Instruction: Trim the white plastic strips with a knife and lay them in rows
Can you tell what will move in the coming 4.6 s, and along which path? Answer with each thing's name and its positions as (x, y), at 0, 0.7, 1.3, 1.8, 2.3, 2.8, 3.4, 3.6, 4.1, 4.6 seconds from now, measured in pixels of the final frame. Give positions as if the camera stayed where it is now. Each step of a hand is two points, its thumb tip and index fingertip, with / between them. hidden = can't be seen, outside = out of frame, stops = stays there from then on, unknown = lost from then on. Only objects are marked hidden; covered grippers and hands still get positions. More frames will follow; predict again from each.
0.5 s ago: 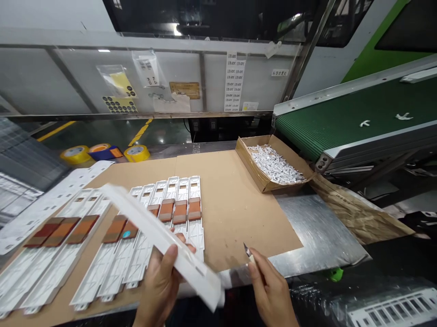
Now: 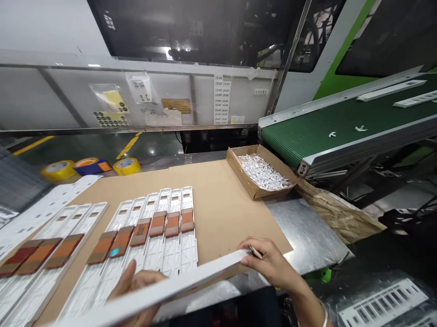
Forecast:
long white plastic strip: (154, 294) (159, 235) (165, 238) (168, 237) (166, 232) (152, 238) (125, 242) (127, 242) (127, 243) (156, 239)
small trimming knife: (256, 253) (219, 296) (210, 296) (212, 297) (208, 316) (229, 282) (217, 272) (217, 272) (217, 274) (237, 260)
left hand: (144, 265)/(165, 278) (173, 235)/(166, 235) (178, 237)/(173, 233) (181, 237)/(176, 233) (174, 235)/(174, 232) (169, 240)/(159, 228) (176, 245)/(144, 233) (176, 246)/(145, 235) (177, 249)/(146, 237) (184, 253)/(164, 234)
right hand: (240, 257)/(238, 255) (220, 303)/(214, 315) (213, 296)/(218, 315) (214, 296)/(216, 317) (212, 309)/outside (228, 289)/(219, 281) (221, 282)/(217, 261) (220, 282)/(215, 262) (221, 282)/(218, 262) (239, 268)/(234, 252)

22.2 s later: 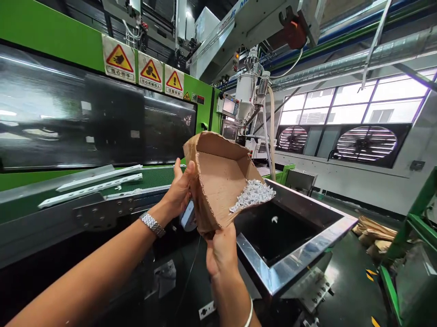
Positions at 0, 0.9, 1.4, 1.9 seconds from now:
shallow cardboard box of white plastic scraps: (227, 183) (124, 242) outside hidden
right hand: (213, 208)/(222, 194) (129, 324)/(164, 261) unknown

